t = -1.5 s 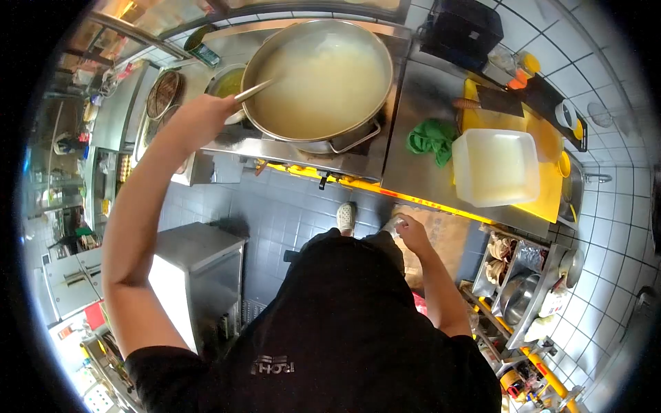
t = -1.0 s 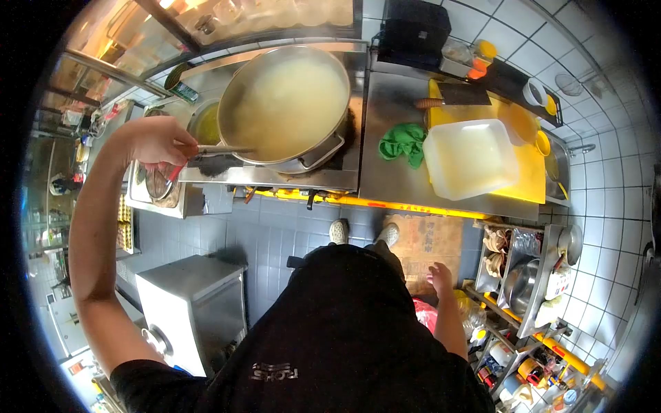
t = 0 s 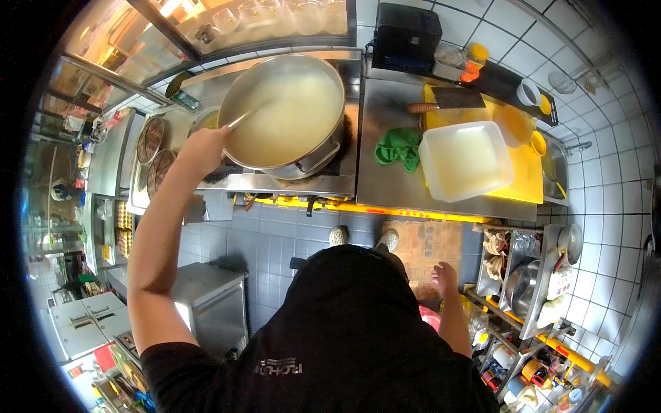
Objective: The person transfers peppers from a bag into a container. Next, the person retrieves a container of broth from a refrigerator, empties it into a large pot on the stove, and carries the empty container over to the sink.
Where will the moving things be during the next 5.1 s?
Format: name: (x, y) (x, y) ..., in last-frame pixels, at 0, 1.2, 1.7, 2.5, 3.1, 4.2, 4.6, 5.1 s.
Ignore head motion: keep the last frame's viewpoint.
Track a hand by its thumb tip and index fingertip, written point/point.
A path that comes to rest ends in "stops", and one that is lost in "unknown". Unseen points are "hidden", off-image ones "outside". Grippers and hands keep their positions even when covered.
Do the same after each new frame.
metal ladle with wooden handle: (239, 121) (242, 121) (248, 155) (243, 135) (267, 154) (233, 124) (264, 123) (236, 164)
left hand: (220, 141)/(226, 134) (225, 141)/(231, 132) (199, 167)/(210, 156) (229, 161)/(231, 150) (234, 183)/(244, 163) (214, 142)/(218, 139) (246, 145)/(253, 133) (200, 180)/(212, 164)
right hand: (434, 267)/(436, 262) (432, 278)/(437, 272) (427, 282)/(430, 276) (433, 277)/(437, 270) (434, 275)/(436, 270) (433, 281)/(435, 277) (434, 281)/(434, 277) (431, 277)/(431, 271)

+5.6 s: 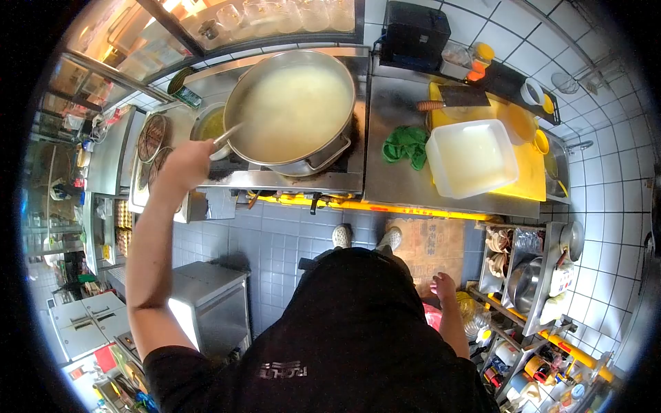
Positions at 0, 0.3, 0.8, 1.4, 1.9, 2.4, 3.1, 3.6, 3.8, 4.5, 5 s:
metal ladle with wooden handle: (226, 135) (241, 147) (269, 158) (257, 144) (273, 132) (276, 138) (268, 147) stops
left hand: (205, 158)/(209, 152) (231, 170)/(229, 165) (234, 188)/(246, 180) (228, 204)/(232, 188) (244, 178)/(249, 159) (263, 172)/(264, 148) (454, 186)/(441, 176) (443, 185)/(437, 175) (443, 187)/(436, 176) (440, 184)/(433, 172) (432, 181)/(425, 170)
right hand: (434, 277)/(435, 272) (436, 277)/(439, 272) (440, 273)/(443, 267) (437, 273)/(441, 268) (436, 277)/(440, 273) (495, 226)/(499, 222) (510, 158)/(509, 150) (508, 164)/(506, 159) (509, 168)/(508, 161) (509, 166)/(505, 159) (515, 158)/(509, 148)

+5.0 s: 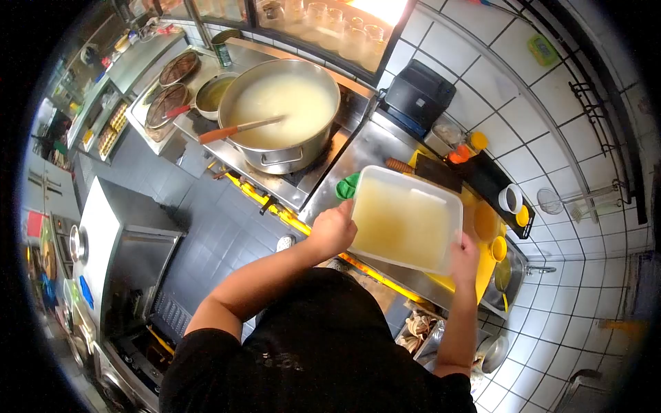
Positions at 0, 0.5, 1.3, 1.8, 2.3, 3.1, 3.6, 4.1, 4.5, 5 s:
translucent rectangular plastic container: (406, 220) (386, 158) (370, 127) (376, 124) (370, 113) (360, 83) (332, 50) (281, 23) (331, 25) (439, 238)
left hand: (350, 222)/(349, 210) (303, 157)/(307, 142) (292, 132)/(297, 127) (295, 134)/(302, 128) (290, 132)/(296, 130) (284, 126)/(296, 123) (283, 121)/(292, 115) (286, 103)/(292, 99) (314, 128)/(320, 118) (376, 250)/(384, 239)
right hand: (453, 245)/(452, 234) (452, 180)/(449, 165) (443, 107)/(436, 101) (438, 90)/(438, 87) (421, 66)/(424, 69) (378, 12)/(389, 15) outside (191, 41)/(198, 36) (218, 8)/(223, 8) (511, 252)/(515, 244)

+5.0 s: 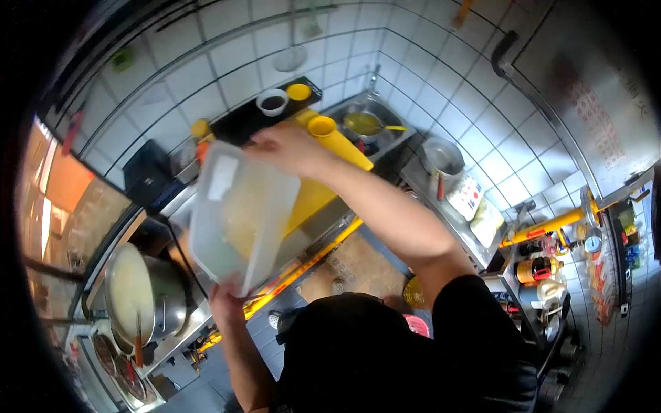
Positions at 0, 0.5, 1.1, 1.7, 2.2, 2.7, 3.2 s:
translucent rectangular plastic container: (244, 217) (287, 220) (240, 245) (230, 247) (230, 219) (334, 151) (359, 109)
small yellow cup: (321, 127) (321, 127) (321, 127) (335, 152) (275, 184) (291, 155) (311, 124)
left hand: (228, 285)/(227, 270) (268, 274)/(268, 266) (233, 292)/(233, 285) (230, 303)/(228, 294) (220, 281)/(217, 268) (311, 185)/(306, 183) (347, 120)/(345, 124)
right hand: (249, 157)/(258, 141) (415, 209)/(422, 203) (334, 133)/(334, 133) (346, 150)/(347, 149) (291, 201)/(290, 200) (378, 124)/(379, 122) (370, 142)/(370, 139)

